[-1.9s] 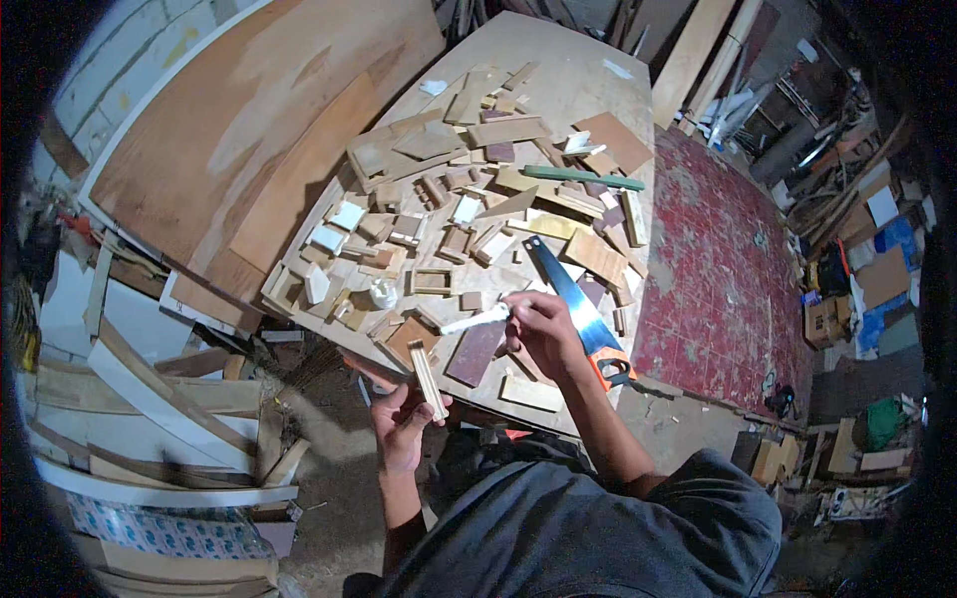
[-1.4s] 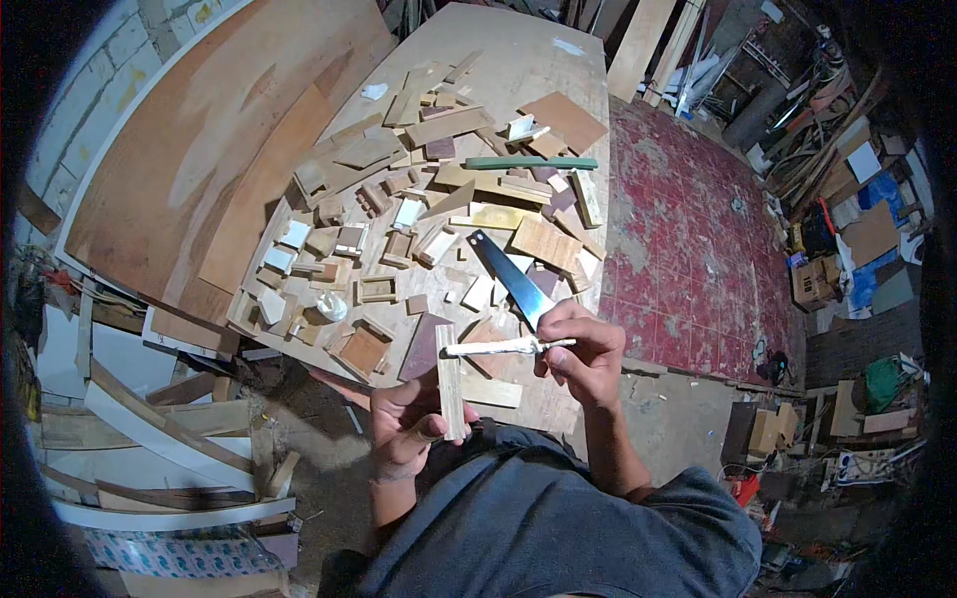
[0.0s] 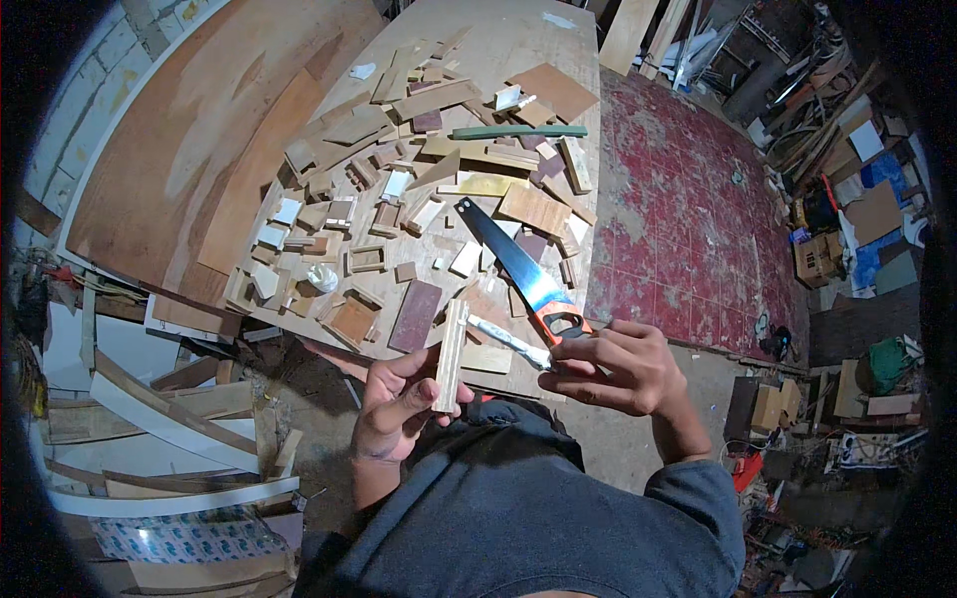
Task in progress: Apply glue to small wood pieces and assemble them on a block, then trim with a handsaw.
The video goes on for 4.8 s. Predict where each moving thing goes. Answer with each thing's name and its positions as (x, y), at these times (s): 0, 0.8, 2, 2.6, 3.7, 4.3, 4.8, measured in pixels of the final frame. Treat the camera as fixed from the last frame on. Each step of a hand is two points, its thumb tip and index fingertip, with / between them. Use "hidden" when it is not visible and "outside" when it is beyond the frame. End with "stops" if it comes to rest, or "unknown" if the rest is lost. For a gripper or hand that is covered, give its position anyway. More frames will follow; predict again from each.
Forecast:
small plywood strip: (450, 356) (462, 371) (445, 408) (444, 415) (432, 403) (433, 405) (429, 416)
glue-coated applicator stick: (516, 345) (546, 352) (503, 394) (467, 412) (449, 405) (458, 410) (466, 376)
left hand: (431, 382)/(454, 346) (456, 409)/(466, 354) (439, 439)/(449, 405) (434, 460)/(434, 409) (428, 444)/(423, 391) (425, 449)/(423, 403) (421, 457)/(424, 414)
right hand: (577, 377)/(547, 377) (583, 387)/(578, 387) (531, 347)/(508, 316) (480, 367)/(464, 332) (468, 374)/(459, 343) (488, 357)/(484, 328) (496, 320)/(498, 297)

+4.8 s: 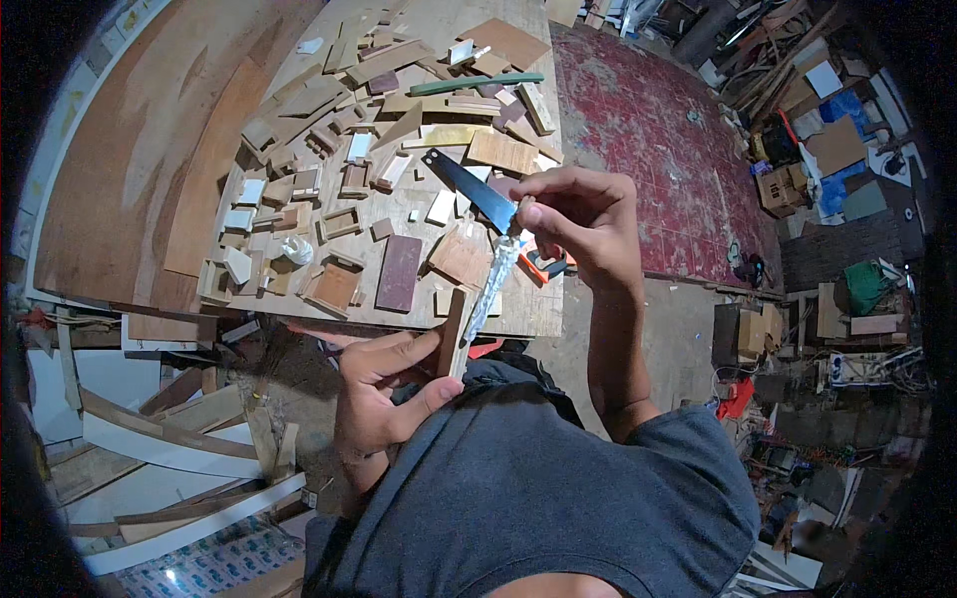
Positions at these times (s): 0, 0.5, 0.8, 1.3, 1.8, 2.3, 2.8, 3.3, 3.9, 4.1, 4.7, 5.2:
small plywood strip: (456, 338) (458, 344) (439, 343) (431, 338) (428, 335) (428, 330) (428, 319) (438, 303) (410, 289) (335, 323) (290, 385) (279, 384)
glue-coated applicator stick: (496, 278) (499, 280) (508, 250) (491, 243) (475, 237) (476, 232) (474, 220) (483, 197) (462, 159) (355, 190) (295, 242) (300, 232)
left hand: (455, 386)/(449, 338) (452, 392)/(451, 341) (434, 386)/(436, 334) (425, 380)/(432, 333) (417, 372)/(427, 323) (418, 367)/(430, 324) (418, 355)/(428, 311) (431, 336)/(436, 293) (410, 321)/(415, 288) (344, 346)/(343, 322) (300, 396)/(304, 391) (290, 395)/(295, 389)
right hand: (522, 211)/(518, 192) (525, 211)/(523, 194) (551, 188)/(548, 179) (531, 181)/(530, 178) (503, 176)/(505, 175) (502, 170)/(503, 170) (500, 159)/(501, 162) (512, 139)/(510, 141) (496, 117)/(495, 117) (373, 169)/(375, 167) (299, 238)/(297, 235) (302, 227)/(300, 224)

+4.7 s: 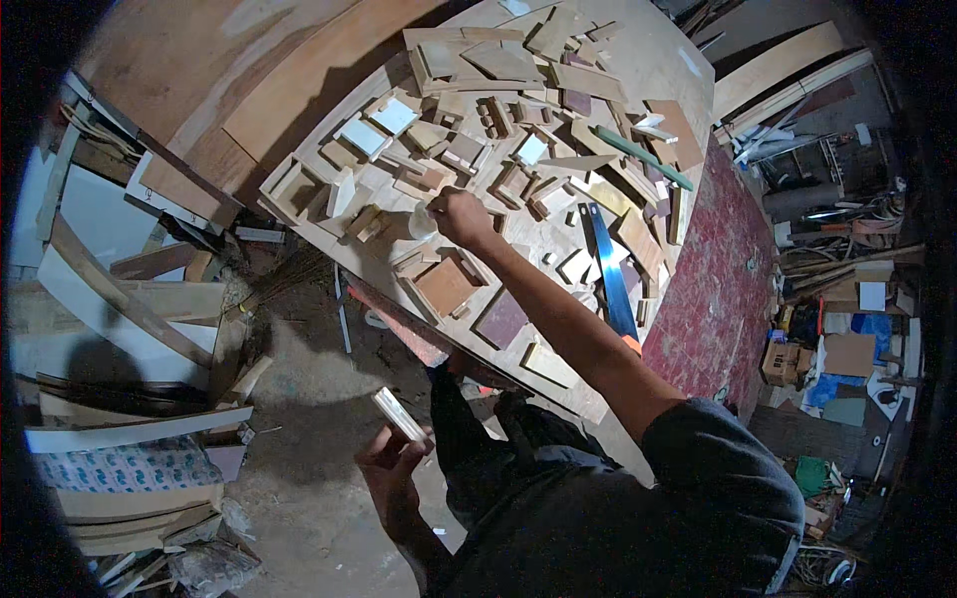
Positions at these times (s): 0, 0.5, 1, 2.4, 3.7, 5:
small plywood strip: (401, 416) (396, 415) (423, 410) (688, 451) (685, 463) (688, 447)
glue-coated applicator stick: (429, 214) (437, 205) (454, 203) (710, 459) (701, 455) (712, 429)
left hand: (422, 442)/(414, 426) (419, 443)/(410, 424) (439, 438)/(425, 406) (679, 477)/(678, 440) (682, 495)/(679, 440) (700, 483)/(689, 421)
right hand: (436, 213)/(435, 207) (443, 202)/(443, 196) (486, 194)/(483, 193) (757, 429)/(753, 414) (752, 415)/(741, 424) (736, 448)/(744, 442)

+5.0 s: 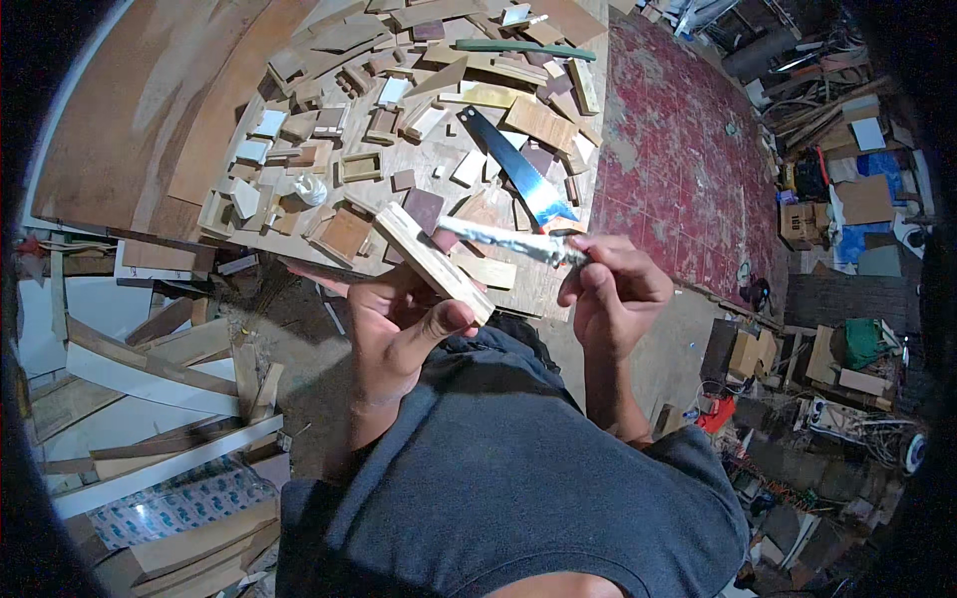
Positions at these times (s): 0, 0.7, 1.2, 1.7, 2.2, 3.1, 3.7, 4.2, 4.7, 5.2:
small plywood strip: (434, 265) (428, 240) (428, 235) (436, 233) (452, 244) (451, 253) (448, 255) (453, 255) (446, 253) (436, 246)
glue-coated applicator stick: (513, 242) (495, 244) (491, 242) (487, 239) (489, 252) (512, 289) (497, 286) (493, 279) (491, 267) (529, 254)
left hand: (468, 311)/(456, 239) (469, 281)/(451, 220) (488, 272)/(457, 222) (483, 263)/(464, 217) (480, 288)/(477, 249) (480, 292)/(474, 252) (475, 299)/(471, 262) (476, 294)/(477, 258) (472, 293)/(463, 235) (460, 283)/(457, 247)
right hand: (593, 265)/(597, 250) (558, 282)/(567, 268) (549, 281)/(561, 266) (541, 293)/(556, 281) (556, 323)/(558, 306) (571, 361)/(579, 354) (566, 364)/(575, 356) (557, 351)/(567, 348) (552, 342)/(561, 337) (582, 323)/(590, 310)

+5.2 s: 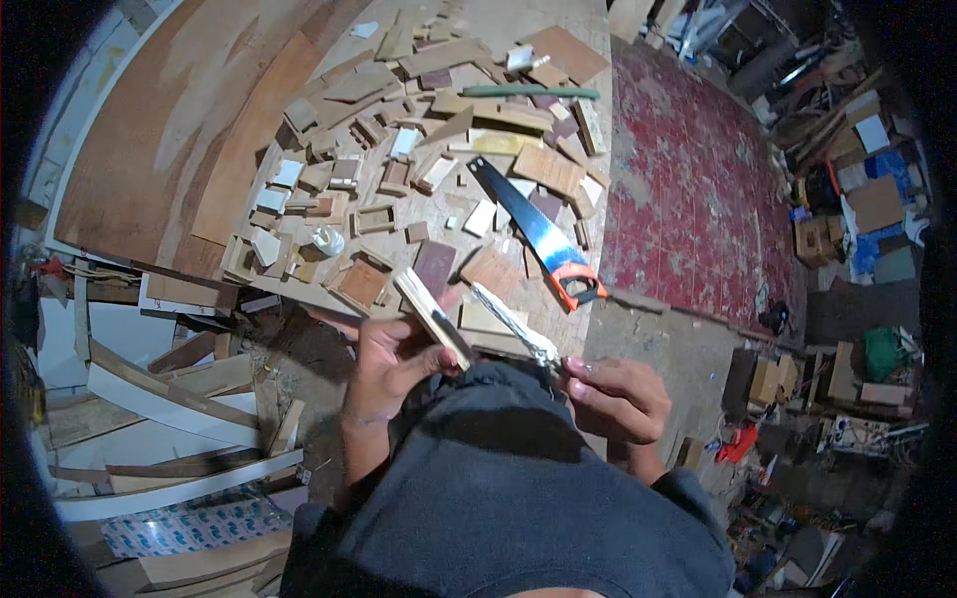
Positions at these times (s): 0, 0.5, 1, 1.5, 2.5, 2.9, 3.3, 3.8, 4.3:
small plywood strip: (435, 318) (370, 355) (330, 395) (328, 404) (319, 400) (323, 355) (422, 339) (514, 353) (542, 357)
glue-coated applicator stick: (517, 327) (366, 230) (320, 232) (332, 234) (333, 227) (382, 266) (494, 304) (564, 318) (598, 343)
left hand: (455, 354)/(456, 317) (381, 371)/(377, 340) (337, 400)/(341, 383) (339, 408)/(341, 396) (324, 404)/(323, 383) (321, 364)/(336, 337) (415, 355)/(437, 332) (509, 365)/(529, 355) (536, 368)/(553, 376)
right hand: (567, 388)/(573, 378) (391, 228)/(393, 219) (333, 231)/(330, 228) (339, 236)/(338, 235) (355, 214)/(359, 214) (426, 240)/(425, 236) (564, 299)/(564, 286) (624, 334)/(638, 320) (653, 348)/(663, 340)

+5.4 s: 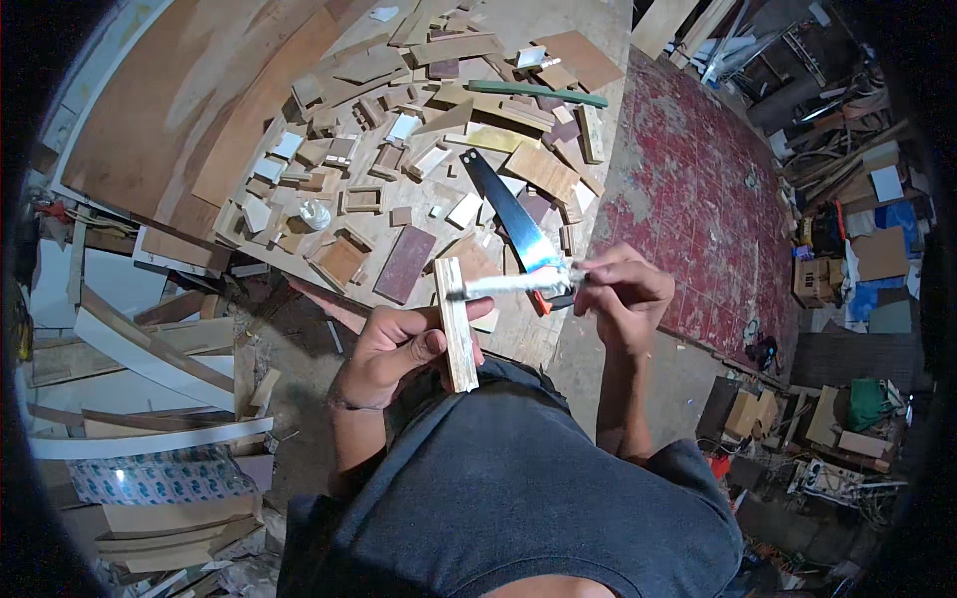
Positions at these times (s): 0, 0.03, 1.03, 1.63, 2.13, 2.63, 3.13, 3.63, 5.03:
small plywood strip: (456, 324) (456, 325) (446, 306) (432, 306) (417, 296) (414, 292) (416, 285) (409, 280) (290, 278)
glue-coated applicator stick: (522, 283) (520, 276) (512, 320) (519, 316) (516, 301) (513, 314) (505, 297) (496, 290) (356, 289)
left hand: (442, 335)/(473, 336) (442, 336)/(473, 335) (433, 320)/(462, 316) (424, 319)/(453, 291) (414, 314)/(430, 288) (418, 306)/(426, 278) (429, 295)/(425, 260) (423, 291)/(417, 257) (293, 286)/(300, 260)
right hand: (589, 294)/(591, 285) (585, 288)/(588, 278) (576, 293)/(577, 288) (582, 297)/(582, 290) (587, 306)/(594, 300) (571, 350)/(584, 344) (561, 341)/(569, 339) (548, 328)/(561, 338) (397, 327)/(403, 337)

